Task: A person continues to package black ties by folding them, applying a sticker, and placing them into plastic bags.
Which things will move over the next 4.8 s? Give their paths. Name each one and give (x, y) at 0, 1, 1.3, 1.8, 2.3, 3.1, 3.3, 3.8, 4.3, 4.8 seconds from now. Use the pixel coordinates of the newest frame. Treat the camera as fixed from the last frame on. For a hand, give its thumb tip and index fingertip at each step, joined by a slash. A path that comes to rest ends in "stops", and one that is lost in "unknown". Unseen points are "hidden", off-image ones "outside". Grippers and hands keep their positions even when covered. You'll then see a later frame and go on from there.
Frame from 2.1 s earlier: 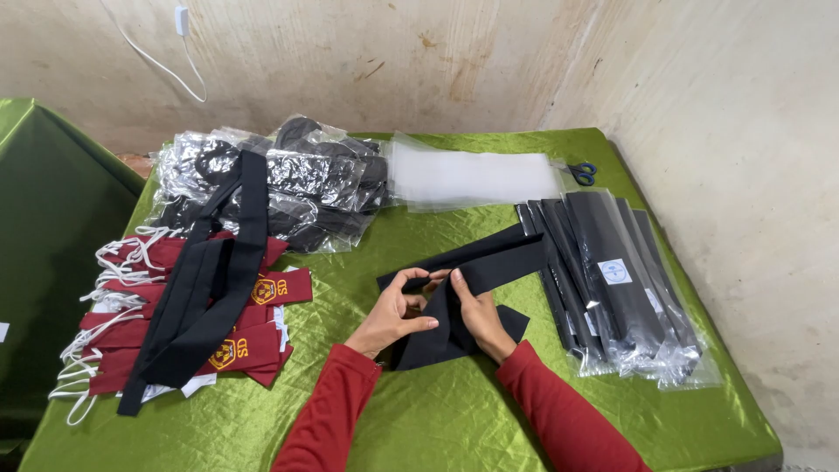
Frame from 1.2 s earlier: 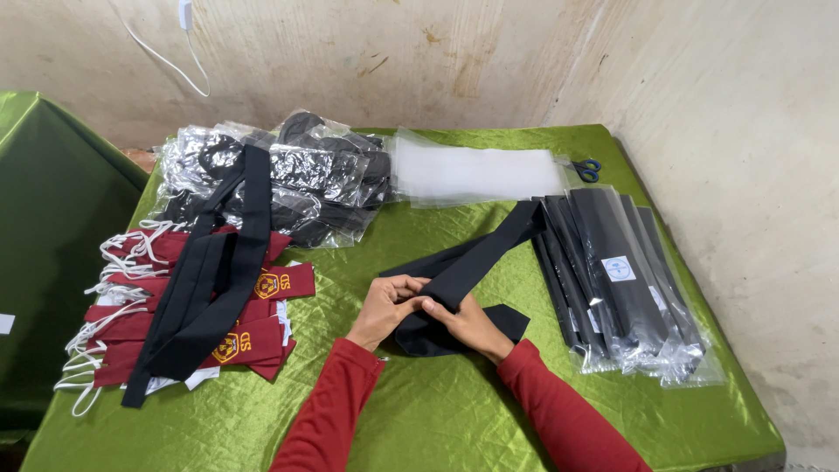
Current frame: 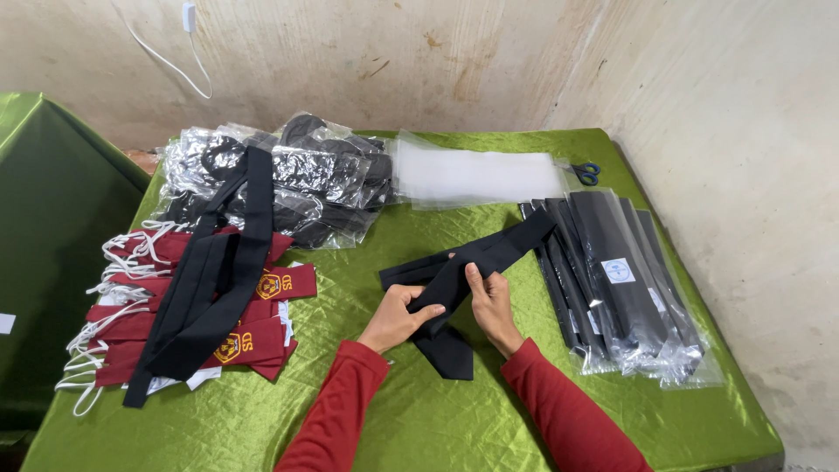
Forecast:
black necktie: (454, 281) (449, 261) (447, 249) (467, 272) (408, 275) (442, 297) (430, 288) (430, 287) (417, 276) (412, 267)
left hand: (444, 307)/(445, 307) (421, 295)/(423, 270) (413, 288)/(409, 254) (448, 327)/(425, 330) (331, 249)/(344, 274) (417, 309)/(440, 281) (445, 291)/(422, 249) (425, 289)/(421, 263) (337, 269)/(359, 290) (368, 256)/(392, 265)
right hand: (469, 261)/(461, 284) (467, 269)/(479, 305) (426, 329)/(404, 292) (506, 264)/(486, 289) (432, 296)/(430, 285) (444, 281)/(437, 256) (441, 287)/(437, 277) (448, 281)/(438, 259) (444, 293)/(439, 282) (416, 305)/(421, 259)

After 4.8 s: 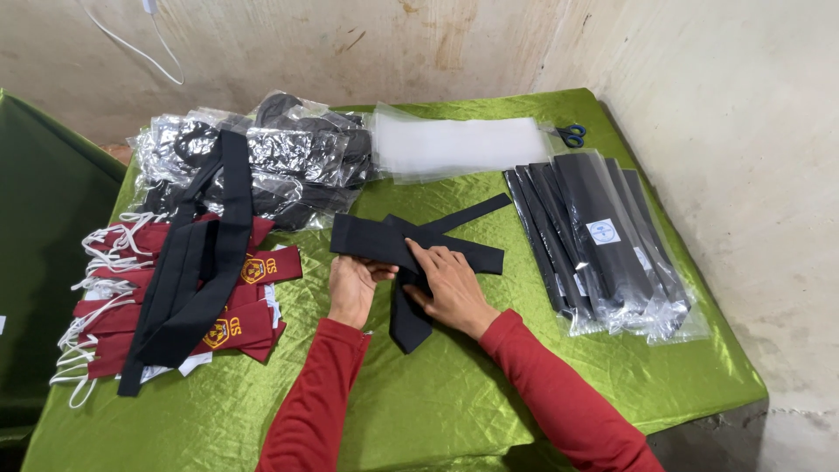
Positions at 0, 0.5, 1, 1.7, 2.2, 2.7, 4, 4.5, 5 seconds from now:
black necktie: (400, 249) (411, 259) (390, 246) (430, 255) (389, 268) (390, 263) (317, 347) (283, 346) (290, 349)
left hand: (354, 242)/(380, 248) (363, 248)/(371, 236) (256, 247)/(252, 218) (365, 280)/(383, 244) (267, 262)/(255, 231) (254, 295)/(239, 264) (107, 452)/(95, 435) unknown
right hand: (406, 287)/(408, 241) (455, 265)/(434, 238) (483, 246)/(467, 216) (472, 244)/(456, 220) (444, 236)/(435, 228) (459, 223)/(455, 222) (443, 249)/(431, 243) (514, 210)/(520, 207) (358, 354)/(374, 314)

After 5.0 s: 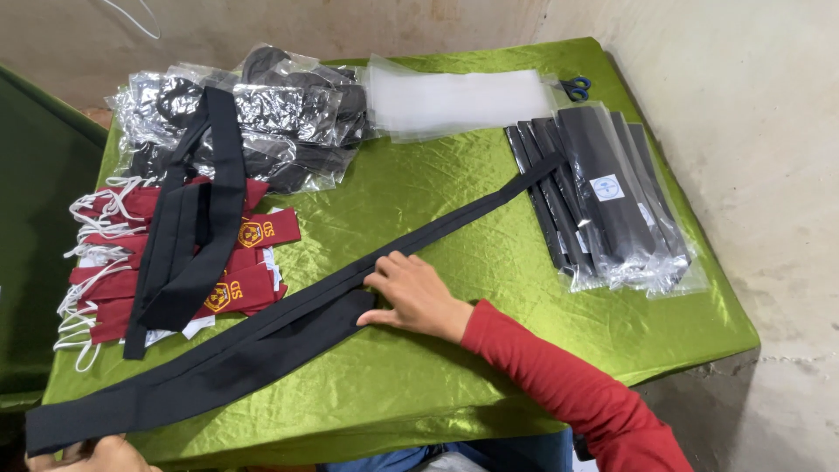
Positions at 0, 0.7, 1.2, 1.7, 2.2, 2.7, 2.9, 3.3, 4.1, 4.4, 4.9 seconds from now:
black necktie: (288, 321) (361, 265) (395, 254) (346, 287) (336, 289) (338, 287) (339, 289) (330, 298) (319, 314) (311, 319) (348, 290)
left hand: (90, 425)/(43, 435) (204, 374)/(201, 348) (242, 345)/(207, 328) (172, 417)/(122, 404) (155, 413)/(124, 406) (159, 417)/(109, 406) (153, 421)/(102, 408) (177, 437)/(166, 415) (104, 444)/(113, 441) (105, 440)/(104, 435) (193, 405)/(190, 394)
right hand: (357, 326)/(373, 285) (527, 159)/(533, 166) (566, 159)/(567, 149) (505, 162)/(508, 152) (497, 165)/(501, 171) (481, 216)/(451, 193) (488, 206)/(458, 193) (477, 192)/(461, 187) (459, 190)/(477, 179) (460, 202)/(473, 201) (531, 142)/(532, 143)

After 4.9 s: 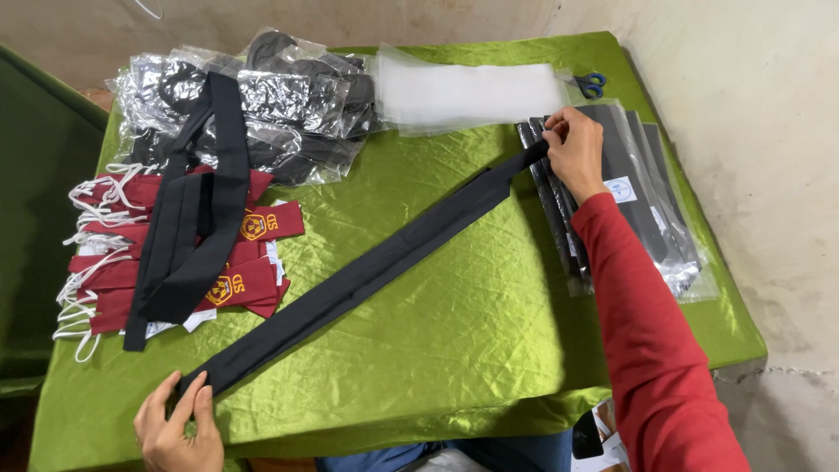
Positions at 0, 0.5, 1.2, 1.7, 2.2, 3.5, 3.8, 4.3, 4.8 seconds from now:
black necktie: (357, 278) (357, 276) (359, 283) (346, 284) (347, 287) (338, 299) stops
left hand: (200, 388)/(197, 378) (185, 388)/(148, 379) (351, 335)/(337, 295) (238, 376)/(230, 358) (180, 397)/(141, 386) unknown
right hand: (546, 132)/(547, 134) (545, 138)/(536, 138) (456, 214)/(451, 188) (495, 180)/(517, 146) (494, 183)/(524, 138) (511, 181)/(509, 169) (503, 181)/(500, 173) (509, 180)/(515, 153) (509, 174)/(559, 148)

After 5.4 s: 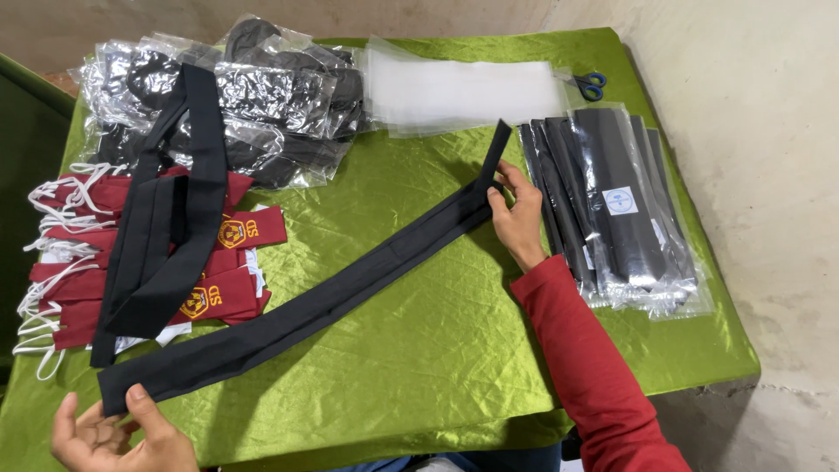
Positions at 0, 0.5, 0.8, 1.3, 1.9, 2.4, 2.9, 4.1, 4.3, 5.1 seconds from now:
black necktie: (328, 298) (317, 303) (326, 292) (324, 293) (320, 294) (320, 296) (314, 289) (397, 240) (415, 231) (453, 248)
left hand: (135, 387)/(71, 399) (137, 384)/(83, 396) (289, 299)/(266, 280) (438, 239)/(422, 206) (433, 237)/(431, 221) (429, 239)/(425, 224) (160, 365)/(128, 360) (337, 303)/(317, 268) (367, 302)/(359, 269) (431, 236)/(420, 214)
right hand: (492, 189)/(491, 161) (466, 209)/(451, 206) (473, 204)/(455, 207) (477, 198)/(464, 204) (496, 184)/(483, 185) (468, 201)/(458, 202) (484, 181)/(469, 179) (415, 212)/(420, 225) (452, 200)/(476, 198) (480, 198)/(481, 170)

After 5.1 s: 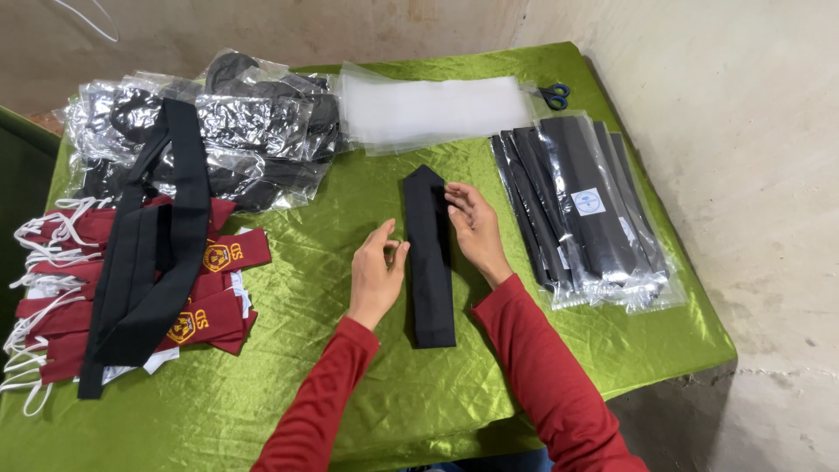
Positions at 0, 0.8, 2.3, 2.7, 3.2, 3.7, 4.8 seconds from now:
black necktie: (429, 258) (430, 270) (427, 287) (431, 292) (429, 292) (429, 281) (419, 277)
left hand: (406, 248)/(394, 227) (423, 229)/(410, 211) (403, 225)/(410, 221) (411, 228)/(414, 225) (408, 226)/(411, 225) (447, 255)/(437, 245) (431, 362)/(442, 358)
right hand: (452, 209)/(450, 182) (426, 219)/(439, 184) (409, 219)/(419, 238) (418, 209)/(424, 232) (416, 209)/(423, 232) (427, 202)/(432, 223) (414, 202)/(425, 223)

